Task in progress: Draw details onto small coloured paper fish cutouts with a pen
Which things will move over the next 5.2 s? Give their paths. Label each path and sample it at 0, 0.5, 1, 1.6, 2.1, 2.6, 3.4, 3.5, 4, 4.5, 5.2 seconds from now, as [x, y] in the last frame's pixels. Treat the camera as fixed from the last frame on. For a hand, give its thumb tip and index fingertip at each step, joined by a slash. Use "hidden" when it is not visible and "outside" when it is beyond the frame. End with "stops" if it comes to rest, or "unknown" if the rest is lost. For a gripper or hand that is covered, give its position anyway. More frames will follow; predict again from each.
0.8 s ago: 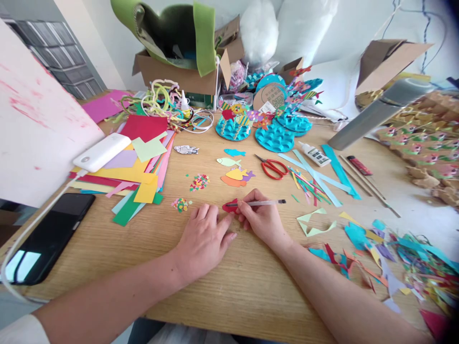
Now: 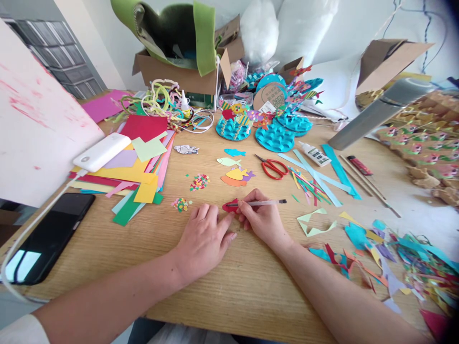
clear pen with black tip: [258, 204] [259, 203] [259, 203] [259, 203] [259, 203] [259, 203] [259, 203] [259, 203] [260, 203] [280, 212] [290, 207]
right hand: [236, 199]/[243, 206] [236, 199]/[243, 206] [236, 200]/[244, 206] [237, 200]/[245, 205] [237, 199]/[244, 205] [237, 201]/[244, 206] [237, 201]/[244, 206] [238, 200]/[245, 206] [239, 199]/[247, 205] [261, 197]/[258, 193] [274, 191]/[266, 189]

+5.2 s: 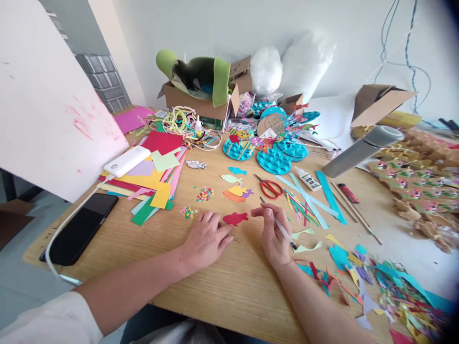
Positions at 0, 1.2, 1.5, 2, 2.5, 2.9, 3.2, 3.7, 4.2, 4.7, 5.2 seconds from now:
clear pen with black tip: [278, 224] [254, 216] [252, 214] [252, 188] [248, 179] [250, 185] [250, 186] [258, 185] [245, 187] [263, 207] [254, 229]
red paper fish: [235, 219] [235, 219] [233, 219] [229, 189] [215, 176] stops
yellow paper fish: [237, 190] [237, 190] [237, 190] [237, 190] [237, 190] [237, 190] [237, 190] [239, 188] [226, 190] [239, 211] [231, 232]
left hand: [231, 237]/[234, 229] [218, 216]/[215, 230] [218, 218]/[216, 231] [219, 220]/[214, 233] [219, 218]/[213, 232] [220, 220]/[215, 233] [220, 220]/[215, 233] [221, 221]/[215, 235] [222, 220]/[219, 234] [216, 212]/[216, 224] [214, 211]/[212, 222]
right hand: [267, 209]/[261, 207] [249, 218]/[245, 208] [251, 220]/[244, 209] [244, 189]/[242, 185] [244, 175]/[244, 173] [245, 192]/[242, 185] [245, 195]/[242, 186] [253, 189]/[249, 184] [236, 191]/[234, 185] [250, 210]/[249, 204] [247, 229]/[242, 226]

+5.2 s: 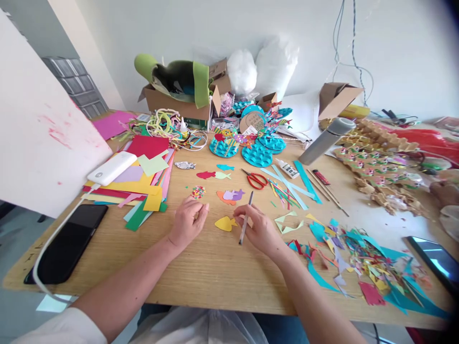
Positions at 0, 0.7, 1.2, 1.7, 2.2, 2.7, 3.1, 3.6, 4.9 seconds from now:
clear pen with black tip: [246, 218] [265, 215] [249, 204] [245, 210] stops
left hand: [208, 206]/[207, 217] [237, 250]/[231, 231] [242, 256]/[233, 231] [241, 259]/[235, 230] stops
right hand: [240, 219]/[235, 217] [252, 206]/[246, 203] [238, 199]/[233, 208] [227, 213]/[230, 213] stops

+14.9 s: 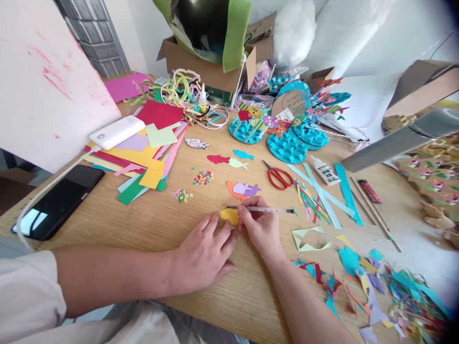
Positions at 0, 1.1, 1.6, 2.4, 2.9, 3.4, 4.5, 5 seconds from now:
clear pen with black tip: [261, 209] [255, 205] stops

